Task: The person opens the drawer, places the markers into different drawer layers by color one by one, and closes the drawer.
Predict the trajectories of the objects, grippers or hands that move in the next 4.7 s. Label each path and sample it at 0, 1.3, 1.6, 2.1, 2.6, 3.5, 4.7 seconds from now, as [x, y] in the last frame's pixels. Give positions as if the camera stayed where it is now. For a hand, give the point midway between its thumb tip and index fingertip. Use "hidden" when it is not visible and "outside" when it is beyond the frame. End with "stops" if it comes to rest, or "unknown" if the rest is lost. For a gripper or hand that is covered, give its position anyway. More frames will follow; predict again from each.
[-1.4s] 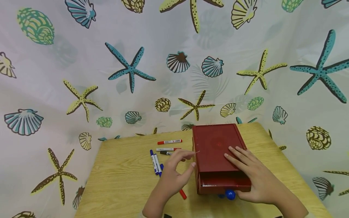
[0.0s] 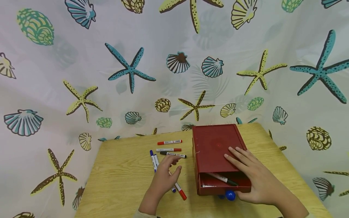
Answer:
left hand: [183, 160] [177, 159] [177, 159] [177, 157] [178, 155] [176, 152] [173, 149]

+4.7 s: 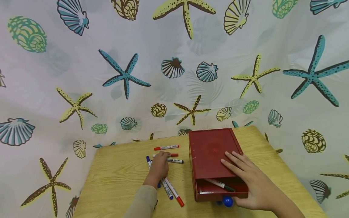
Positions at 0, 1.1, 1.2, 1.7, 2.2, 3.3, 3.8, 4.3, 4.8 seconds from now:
white marker with black cap: [172, 160] [173, 165] [174, 165] [177, 168] [179, 168] [177, 163] [179, 160] [178, 157] [177, 155]
left hand: [170, 154] [172, 160] [172, 160] [177, 165] [177, 165] [176, 161] [177, 158] [176, 156] [175, 153]

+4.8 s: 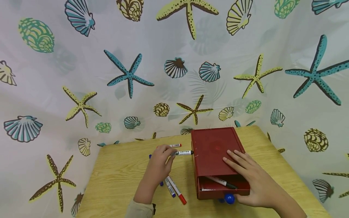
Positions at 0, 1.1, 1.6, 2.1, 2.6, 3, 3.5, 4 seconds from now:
white marker with black cap: [180, 153] [182, 153] [189, 157] [199, 162] [207, 170] [213, 173] [220, 177] [225, 181]
left hand: [177, 152] [179, 152] [185, 156] [193, 160] [201, 166] [206, 169] [213, 173] [218, 176]

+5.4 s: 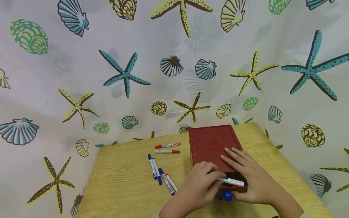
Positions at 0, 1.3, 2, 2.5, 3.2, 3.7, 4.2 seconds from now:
white marker with black cap: [228, 180] [220, 180] stops
left hand: [222, 176] [233, 201] [234, 202] [231, 197] [236, 191] [240, 192] [241, 193]

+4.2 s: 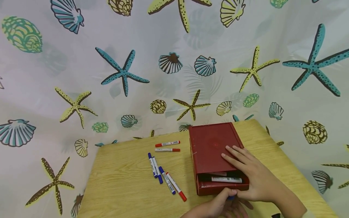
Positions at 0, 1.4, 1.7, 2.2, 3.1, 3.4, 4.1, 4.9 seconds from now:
upper red drawer with blue knob: [223, 187] [221, 176] stops
lower red drawer with blue knob: hidden hidden hidden [219, 187] [220, 187] [220, 187] [221, 188] [224, 194]
left hand: [242, 193] [236, 177] [234, 177] [230, 187] [226, 186] [228, 185] [229, 186] [233, 200]

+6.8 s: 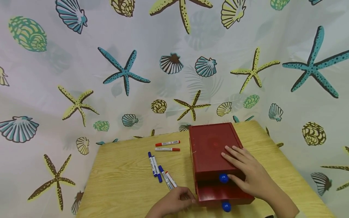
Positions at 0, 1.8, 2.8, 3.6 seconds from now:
white marker with red cap: [172, 180] [179, 185] [182, 185] [178, 173]
left hand: [195, 197] [181, 183] [184, 181] [180, 170]

